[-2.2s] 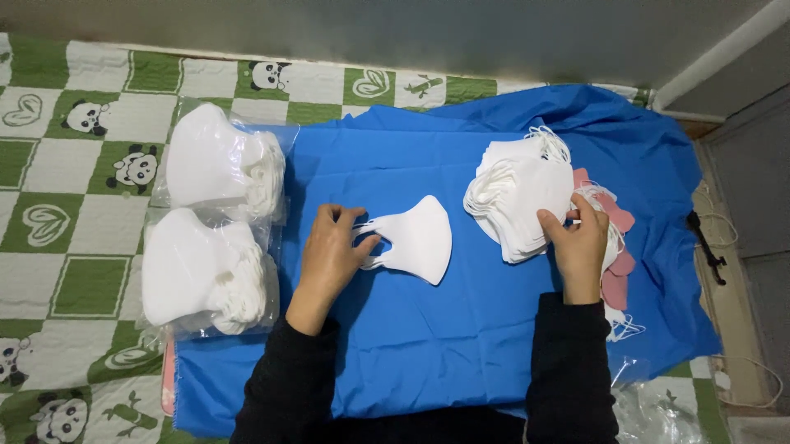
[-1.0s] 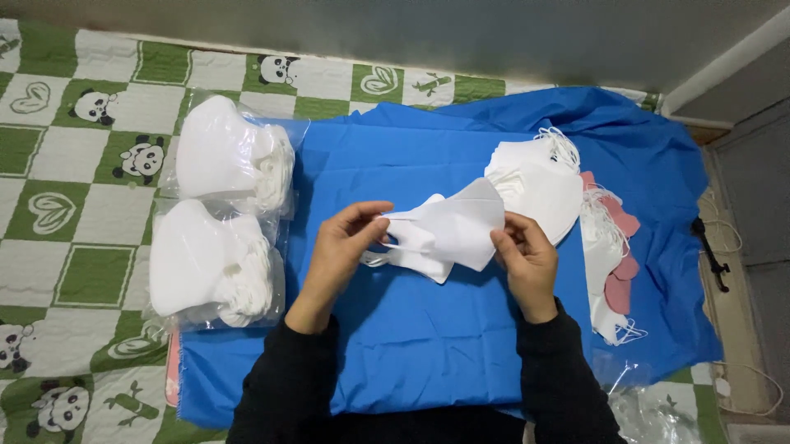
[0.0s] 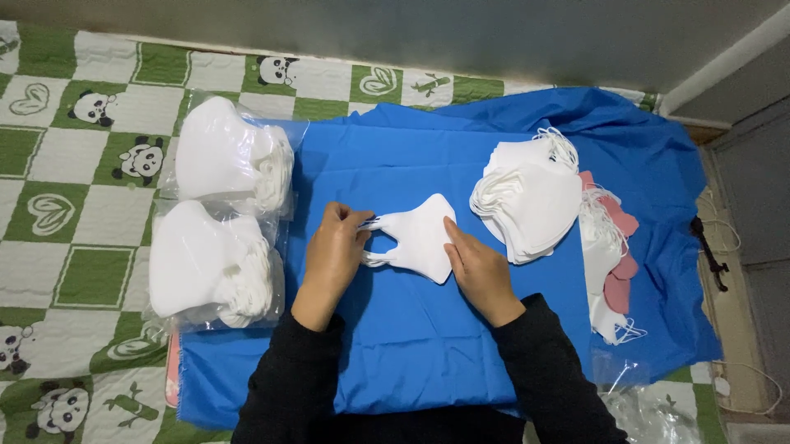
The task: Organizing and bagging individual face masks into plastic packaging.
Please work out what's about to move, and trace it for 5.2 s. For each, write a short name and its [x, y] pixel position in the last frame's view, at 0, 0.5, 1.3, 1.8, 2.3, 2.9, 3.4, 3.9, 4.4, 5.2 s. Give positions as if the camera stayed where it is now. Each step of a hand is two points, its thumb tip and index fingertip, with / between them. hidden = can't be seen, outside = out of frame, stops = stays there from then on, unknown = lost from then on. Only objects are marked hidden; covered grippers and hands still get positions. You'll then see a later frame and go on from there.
white folded face mask: [541, 207] [541, 207] [542, 203] [549, 204] [444, 235] [421, 233] stops
left hand: [363, 237]/[369, 219] [369, 237]/[367, 220] [377, 237]/[364, 209] [390, 227]/[378, 202] [399, 235]/[398, 213] [368, 235]/[369, 215] [363, 236]/[364, 220] [369, 241]/[364, 225] [385, 239]/[365, 213] [390, 237]/[368, 213]
right hand: [447, 245]/[446, 217] [455, 239]/[451, 215] [548, 210]/[582, 197] [556, 216]/[575, 199] [469, 241]/[467, 215] [444, 237]/[445, 209] [440, 238]/[442, 213] [449, 239]/[447, 214] [541, 213]/[585, 198] [543, 215]/[581, 185]

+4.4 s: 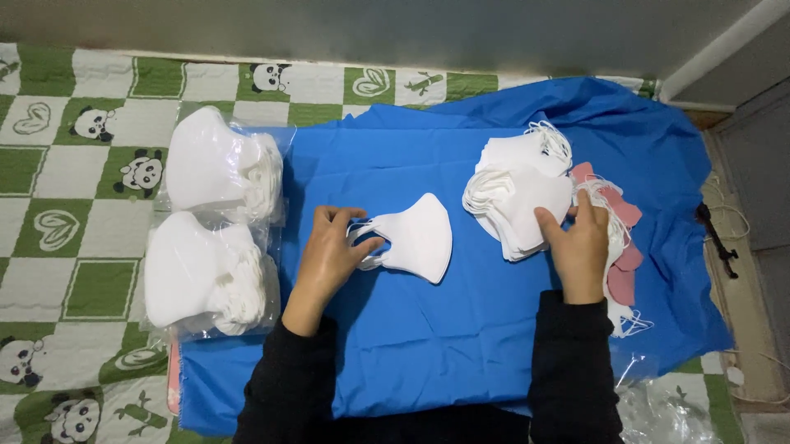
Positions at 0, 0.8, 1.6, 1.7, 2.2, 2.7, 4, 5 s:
white folded face mask: [537, 205] [535, 205] [441, 246] [429, 240] [412, 239] stops
left hand: [381, 242]/[360, 216] [385, 239]/[363, 216] [403, 251]/[403, 223] [384, 239]/[383, 217] [361, 241]/[361, 218] [357, 244]/[367, 222] [369, 247]/[365, 212] [374, 252]/[367, 208]
right hand: [538, 209]/[583, 192] [539, 211]/[576, 179] [469, 241]/[468, 216] [459, 242]/[459, 210] [435, 240]/[442, 207] [430, 244]/[439, 210] [535, 217]/[583, 192] [534, 217]/[582, 191]

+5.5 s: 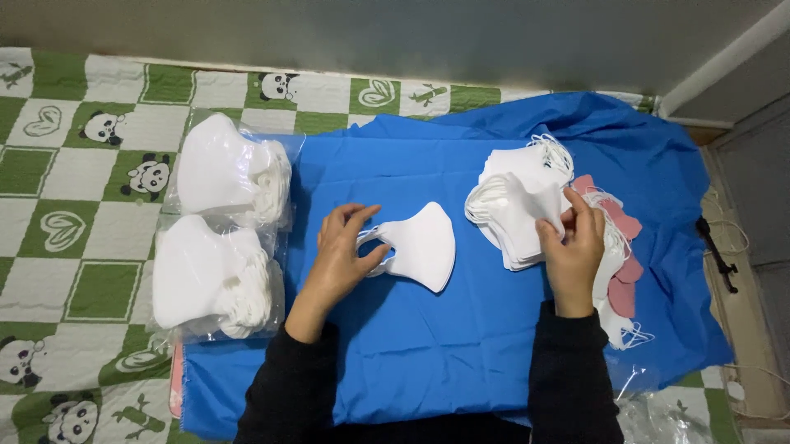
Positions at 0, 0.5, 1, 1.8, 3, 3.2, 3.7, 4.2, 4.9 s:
white folded face mask: [533, 212] [460, 261] [419, 243] [418, 245] [423, 247] [423, 247] hidden hidden hidden
white folded face mask: hidden [538, 217] [538, 217] [538, 217] [531, 219] [527, 229] [441, 249] [419, 246] [419, 245]
left hand: [385, 252]/[378, 210] [426, 270]/[416, 220] [371, 244]/[375, 227] [360, 245]/[372, 229] [380, 237]/[377, 208] [401, 241]/[394, 207] [392, 240]/[390, 223] [364, 244]/[368, 227] [364, 242]/[371, 228]
right hand: [537, 222]/[566, 190] [480, 265]/[506, 219] [440, 249]/[442, 217] [436, 246]/[438, 218] [555, 218]/[592, 187] [545, 230]/[584, 202] [472, 246]/[475, 213] [440, 243]/[452, 206] [441, 240]/[438, 218]

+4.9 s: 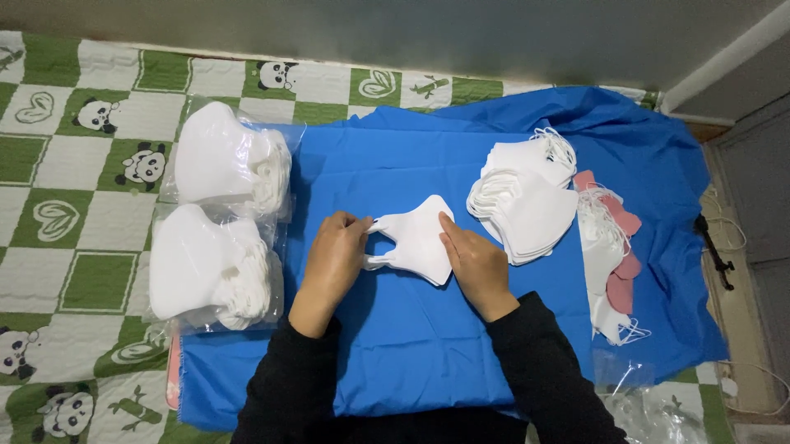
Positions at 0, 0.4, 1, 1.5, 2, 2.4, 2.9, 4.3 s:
white folded face mask: [538, 216] [538, 216] [538, 214] [536, 215] [536, 214] [541, 203] [469, 257] [420, 243]
left hand: [364, 235]/[371, 221] [375, 241]/[368, 208] [376, 240]/[369, 210] [377, 243]/[369, 212] [378, 244]/[369, 212] [385, 239]/[377, 203] [442, 294]/[420, 203] [359, 250]/[368, 223]
right hand: [442, 234]/[440, 212] [517, 213]/[523, 195] [545, 216]/[591, 197] [541, 221]/[585, 195] [538, 227]/[580, 196] [560, 217]/[602, 185] [485, 266]/[524, 205] [446, 239]/[440, 218]

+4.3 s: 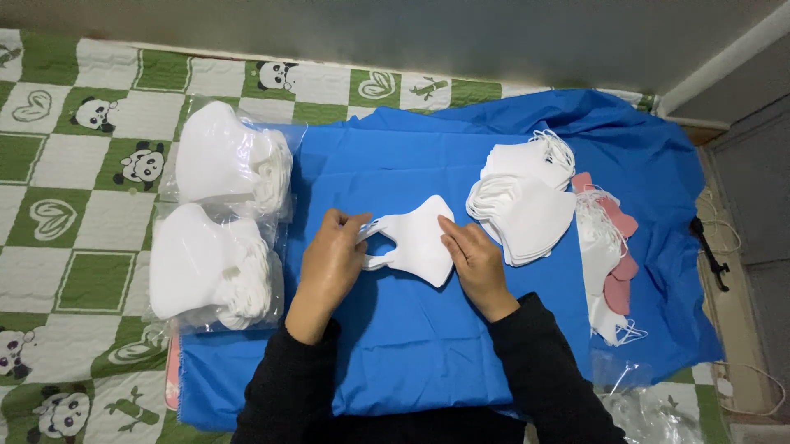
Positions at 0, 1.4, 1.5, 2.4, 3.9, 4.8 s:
white folded face mask: [537, 216] [534, 213] [535, 214] [491, 243] [417, 241] [424, 232]
left hand: [358, 247]/[367, 220] [373, 243]/[374, 211] [374, 243]/[374, 211] [433, 260]/[407, 191] [364, 242]/[373, 220] [375, 239]/[370, 206]
right hand: [446, 236]/[439, 215] [537, 223]/[581, 199] [538, 223]/[581, 199] [527, 244]/[521, 234] [440, 233]/[437, 217] [560, 217]/[593, 199]

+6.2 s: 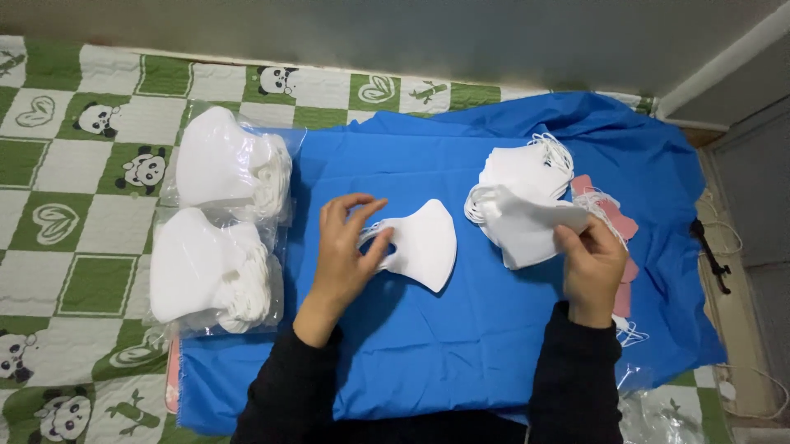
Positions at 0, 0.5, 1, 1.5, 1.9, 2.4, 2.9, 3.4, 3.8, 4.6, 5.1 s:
white folded face mask: [533, 224] [441, 260] [433, 248] [420, 246] [418, 246] [418, 246] [421, 240] stops
white folded face mask: hidden [536, 225] [536, 225] [536, 225] [536, 225] [536, 225] [535, 224] [532, 224] [535, 220] [517, 247] [439, 259]
left hand: [392, 230]/[387, 200] [408, 246]/[409, 247] [391, 246]/[387, 225] [371, 245]/[371, 227] [362, 244]/[371, 230] [371, 247]/[363, 230] [379, 243]/[372, 217] [380, 241]/[374, 217] [380, 241]/[373, 216] [428, 259]/[415, 207] [411, 251]/[411, 246]
right hand: [558, 228]/[565, 215] [470, 254]/[486, 212] [462, 245]/[467, 218] [447, 245]/[446, 220] [442, 246]/[438, 227] [445, 245]/[440, 226] [545, 229]/[587, 204] [533, 233]/[579, 206] [541, 220]/[580, 189] [556, 245]/[552, 240] [467, 254]/[477, 219]

